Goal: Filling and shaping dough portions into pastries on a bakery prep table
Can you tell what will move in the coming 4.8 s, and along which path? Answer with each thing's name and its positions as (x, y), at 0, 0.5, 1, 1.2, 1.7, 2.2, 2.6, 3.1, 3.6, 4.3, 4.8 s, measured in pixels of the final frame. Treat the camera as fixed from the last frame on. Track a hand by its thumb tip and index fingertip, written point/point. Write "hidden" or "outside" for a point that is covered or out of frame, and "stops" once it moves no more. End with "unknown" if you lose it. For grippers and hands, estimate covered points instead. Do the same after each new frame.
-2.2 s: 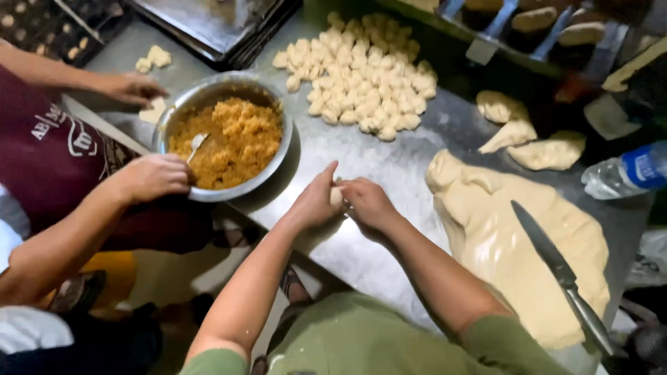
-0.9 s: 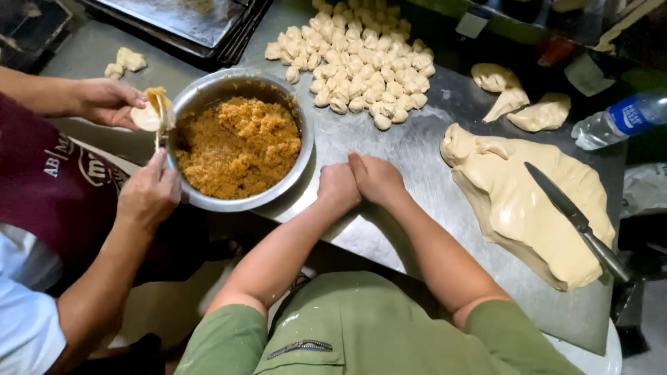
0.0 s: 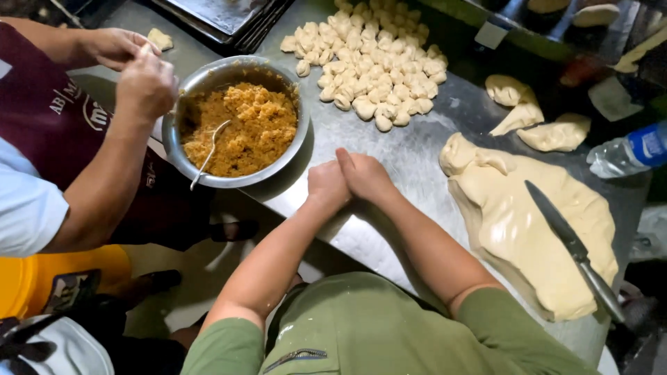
long bent dough strip: (519, 102) (519, 102) (519, 102) (519, 102) (519, 102) (519, 102) (519, 102) (519, 102) (509, 99) (375, 227) (374, 204)
short dough piece: hidden (334, 173) (328, 178) (325, 180) (318, 185) hidden hidden hidden hidden hidden hidden
left hand: (344, 173)/(341, 179) (345, 186)/(328, 157) (346, 178)/(343, 178) (333, 178)/(326, 178) (322, 208)/(306, 167) (324, 172)/(318, 186) (321, 198)/(316, 204) (341, 135)/(331, 127) (351, 192)/(343, 198) (338, 224)/(336, 221) (308, 249)/(311, 235)
right hand: (339, 152)/(340, 168) (344, 146)/(347, 139) (339, 154)/(340, 166) (329, 196)/(335, 202) (314, 190)/(309, 176) (320, 168)/(316, 172) (316, 173)/(330, 156) (417, 160)/(420, 156) (503, 111)/(516, 100) (367, 251)/(383, 219) (346, 190)/(366, 170)

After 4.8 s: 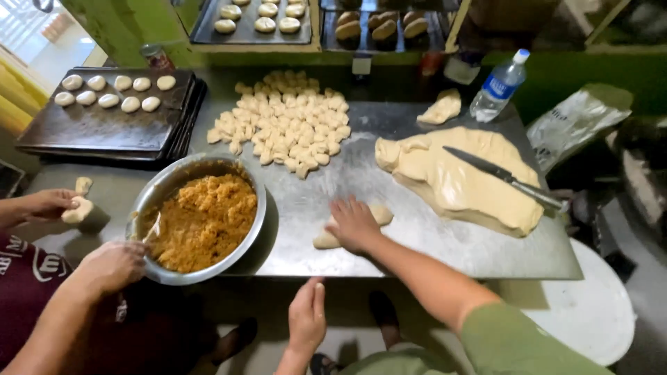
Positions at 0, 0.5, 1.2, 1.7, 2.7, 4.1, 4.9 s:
long bent dough strip: (352, 227) (362, 234) (361, 217) (366, 252) (346, 249) (315, 224) (308, 235)
left hand: (321, 290)/(316, 278) (357, 211)/(334, 199) (356, 223)/(333, 207) (364, 280)/(358, 254) (402, 254)/(391, 231) (327, 215)/(321, 208) (316, 197)/(288, 214)
right hand: (324, 227)/(331, 204) (358, 229)/(355, 210) (367, 218)/(365, 194) (375, 278)/(379, 246) (400, 244)/(392, 236) (315, 199)/(307, 198) (281, 126)/(282, 97)

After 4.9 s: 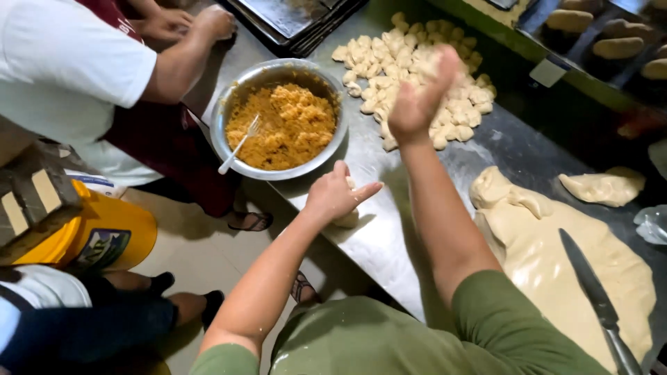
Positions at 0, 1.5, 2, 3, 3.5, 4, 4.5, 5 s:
long bent dough strip: (347, 208) (367, 185) (348, 194) (348, 187) (349, 183) (331, 185) (309, 187) (287, 188)
left hand: (379, 182)/(346, 176) (378, 194)/(378, 175) (354, 189)/(340, 183) (360, 186)/(353, 190) (358, 199)/(350, 157) (357, 178)/(354, 183) (335, 199)/(339, 154) (301, 189)/(294, 170)
right hand: (400, 90)/(423, 59) (376, 177)/(368, 172) (355, 219)/(367, 217) (353, 206)/(355, 213) (351, 184)/(345, 177) (344, 189)/(352, 198) (339, 180)/(340, 177) (336, 199)/(341, 199)

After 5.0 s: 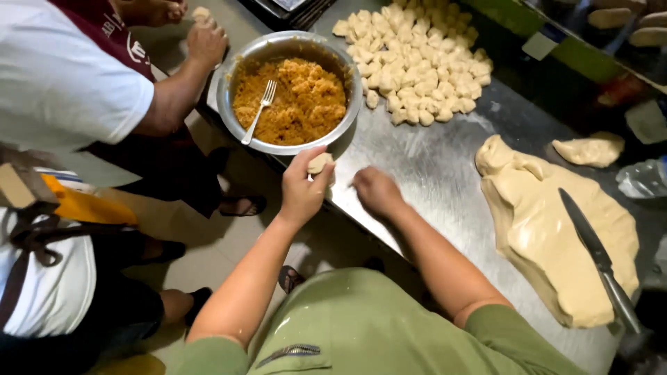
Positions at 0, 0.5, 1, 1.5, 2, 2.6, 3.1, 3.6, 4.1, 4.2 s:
long bent dough strip: (319, 165) (302, 244) (299, 244) (316, 210) (308, 205) (314, 232) (346, 212) (350, 188) (354, 166) (356, 168)
small dough ball: hidden hidden hidden (391, 187) (413, 195) hidden hidden hidden hidden hidden
left hand: (333, 164)/(326, 145) (308, 240)/(299, 228) (303, 237)/(295, 226) (319, 200)/(321, 185) (316, 191)/(320, 185) (321, 229)/(314, 213) (353, 222)/(350, 185) (381, 188)/(374, 196) (380, 176)/(348, 165) (387, 178)/(352, 163)
right hand: (355, 177)/(358, 177) (391, 73)/(392, 82) (374, 114)/(386, 108) (395, 182)/(381, 170) (431, 168)/(411, 181) (395, 121)/(390, 105) (354, 214)/(350, 201) (372, 179)/(383, 189) (370, 188)/(375, 173) (381, 139)/(384, 110)

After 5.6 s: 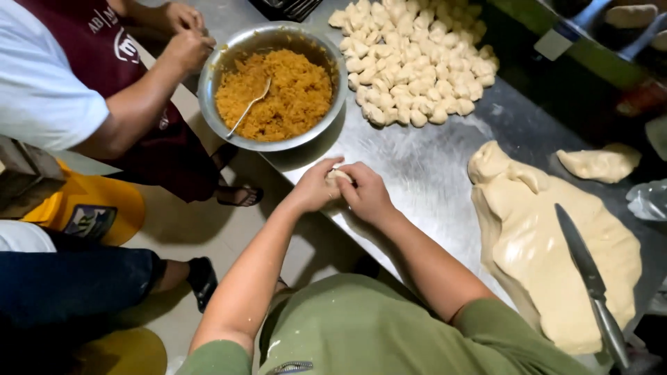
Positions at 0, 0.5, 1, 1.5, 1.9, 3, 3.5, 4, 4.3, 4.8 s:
long bent dough strip: (337, 179) (285, 186) (331, 183) hidden hidden hidden (293, 212) (307, 203) (334, 218) (303, 237)
left hand: (340, 191)/(341, 157) (329, 188)/(324, 186) (332, 195)/(328, 154) (334, 184)/(330, 186) (324, 179)/(306, 176) (330, 186)/(323, 185) (309, 212)/(291, 218) (304, 217)/(307, 173) (334, 224)/(329, 219) (323, 187)/(316, 191)
right hand: (339, 179)/(335, 171) (320, 201)/(325, 211) (348, 181)/(352, 177) (328, 162)/(330, 176) (316, 180)/(312, 173) (324, 191)/(330, 201) (347, 108)/(346, 99) (298, 211)/(305, 207) (339, 227)/(333, 208) (314, 252)/(311, 251)

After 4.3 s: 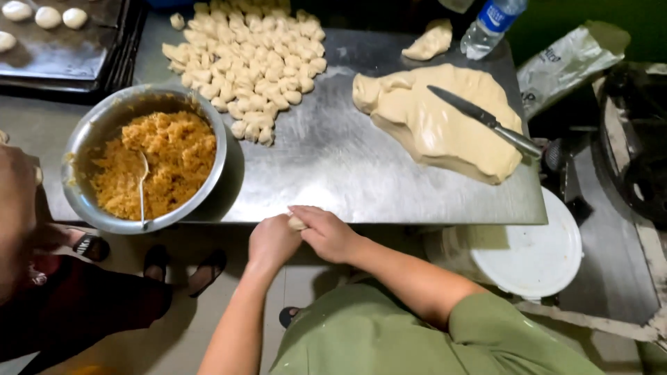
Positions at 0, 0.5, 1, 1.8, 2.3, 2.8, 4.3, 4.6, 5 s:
long bent dough strip: (296, 223) (285, 258) (274, 292) (266, 264) (252, 255) (343, 242) (297, 221) (310, 221) (393, 182)
thick dough chunk: hidden hidden hidden (435, 9) (355, 172) (360, 189) (341, 184) (344, 188) (334, 191)
left hand: (300, 228)/(293, 228) (268, 207)/(265, 216) (285, 283)/(275, 301) (288, 245)/(268, 262) (271, 244)/(255, 258) (356, 234)/(355, 197) (308, 209)/(299, 193) (337, 216)/(318, 213) (402, 187)/(393, 145)
right hand: (306, 225)/(289, 215) (302, 258)/(300, 261) (285, 129)/(287, 114) (451, 17)/(436, 5) (315, 160)/(331, 134) (333, 226)/(333, 195) (379, 203)/(382, 179) (410, 192)/(414, 170) (393, 173)/(390, 174)

